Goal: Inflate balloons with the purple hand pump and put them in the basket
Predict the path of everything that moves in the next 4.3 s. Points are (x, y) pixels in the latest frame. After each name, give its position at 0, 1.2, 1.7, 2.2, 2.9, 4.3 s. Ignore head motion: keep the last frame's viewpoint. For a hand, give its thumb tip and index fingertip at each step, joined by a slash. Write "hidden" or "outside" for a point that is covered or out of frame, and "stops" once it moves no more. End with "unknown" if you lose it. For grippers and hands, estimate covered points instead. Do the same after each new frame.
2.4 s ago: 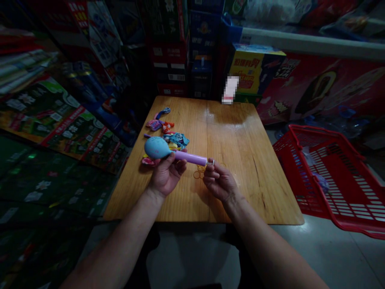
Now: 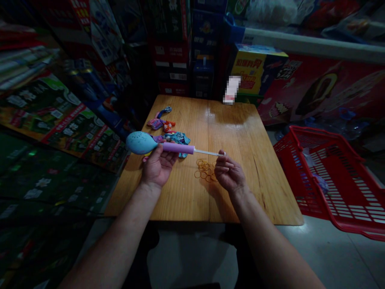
purple hand pump: (179, 149) (180, 150) (189, 154) (192, 157) (192, 157) (181, 151)
light blue patterned balloon: (140, 143) (141, 144) (151, 146) (154, 149) (155, 148) (139, 144)
left hand: (165, 147)/(168, 143) (166, 148)/(170, 144) (170, 150)/(173, 146) (175, 153)/(179, 148) (173, 152)/(176, 148) (167, 150)/(170, 146)
right hand: (219, 158)/(220, 154) (220, 158)/(221, 154) (217, 159)/(218, 156) (212, 161)/(213, 158) (215, 161)/(215, 158) (220, 158)/(220, 155)

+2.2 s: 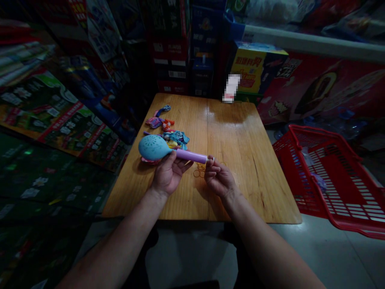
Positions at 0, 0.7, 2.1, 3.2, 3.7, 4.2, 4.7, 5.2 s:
purple hand pump: (192, 157) (191, 157) (180, 150) (184, 153) (191, 158) (191, 157) (191, 158) (185, 153)
light blue patterned balloon: (153, 148) (154, 147) (138, 143) (144, 145) (152, 148) (149, 147) (149, 148) (141, 144)
left hand: (175, 152)/(178, 148) (172, 152)/(175, 148) (166, 149)/(170, 145) (167, 149)/(171, 146) (173, 152)/(177, 148) (174, 153)/(179, 148) (172, 153)/(177, 148) (166, 150)/(170, 145)
right hand: (212, 161)/(212, 158) (214, 160)/(214, 157) (220, 157)/(220, 154) (218, 159)/(219, 155) (212, 161)/(212, 158) (209, 162)/(209, 159) (211, 162)/(211, 159) (217, 160)/(217, 156)

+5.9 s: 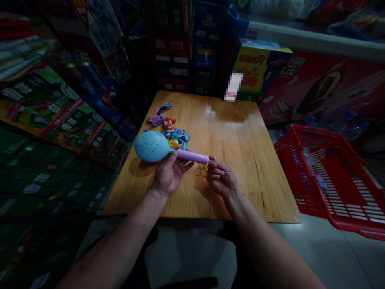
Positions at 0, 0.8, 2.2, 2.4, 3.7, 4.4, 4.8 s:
purple hand pump: (193, 157) (192, 156) (178, 147) (193, 156) stops
light blue patterned balloon: (152, 147) (151, 143) (133, 139) (148, 146) (149, 145) (152, 145) (150, 149)
left hand: (173, 151)/(177, 146) (173, 151)/(177, 146) (163, 145)/(168, 141) (173, 151)/(176, 146) stops

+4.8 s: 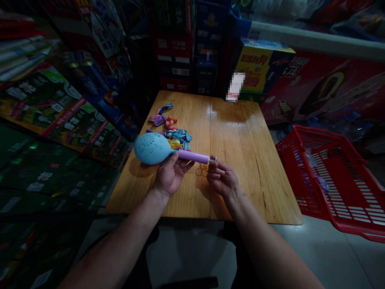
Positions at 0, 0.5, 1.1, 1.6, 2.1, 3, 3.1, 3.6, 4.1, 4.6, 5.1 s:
purple hand pump: (194, 157) (193, 156) (192, 157) (188, 152) (183, 149) (194, 156) stops
light blue patterned balloon: (152, 149) (151, 145) (153, 146) (144, 143) (140, 139) (152, 145) (151, 143) (154, 144) (150, 144) (150, 142) (149, 145)
left hand: (176, 152)/(180, 147) (173, 150)/(177, 146) (173, 151)/(178, 147) (170, 148)/(174, 144) (167, 146)/(171, 143) (177, 151)/(181, 147) (174, 149)/(177, 145) (177, 152)/(181, 147) (176, 152)/(180, 147) (173, 151)/(177, 146) (172, 151)/(176, 146)
right hand: (214, 160)/(214, 157) (217, 159)/(218, 157) (215, 161)/(214, 159) (220, 158)/(220, 156) (221, 157)/(221, 153) (213, 160)/(213, 158) (216, 159)/(216, 156) (213, 161)/(212, 158) (212, 161)/(212, 159) (213, 161)/(213, 158) (216, 161)/(216, 158)

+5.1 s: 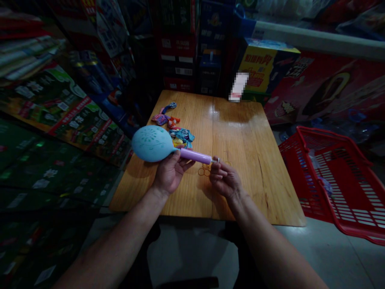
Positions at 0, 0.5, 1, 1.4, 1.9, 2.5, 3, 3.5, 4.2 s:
purple hand pump: (196, 157) (187, 150) (181, 148) (194, 154) stops
light blue patterned balloon: (152, 144) (142, 139) (138, 138) (152, 139) stops
left hand: (175, 149)/(179, 145) (172, 147)/(175, 143) (168, 146)/(172, 142) (175, 148)/(179, 144) stops

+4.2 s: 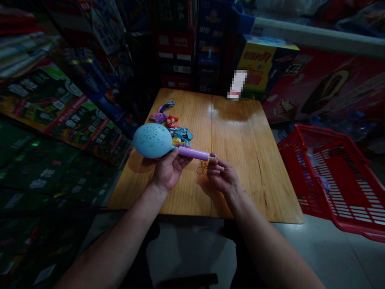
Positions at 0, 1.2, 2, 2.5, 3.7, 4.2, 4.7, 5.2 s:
purple hand pump: (194, 154) (186, 151) (194, 155) (189, 150) (194, 156) (192, 158) (194, 155) (186, 149)
light blue patterned balloon: (152, 140) (144, 140) (152, 142) (145, 140) (153, 142) (153, 142) (151, 142) (141, 139)

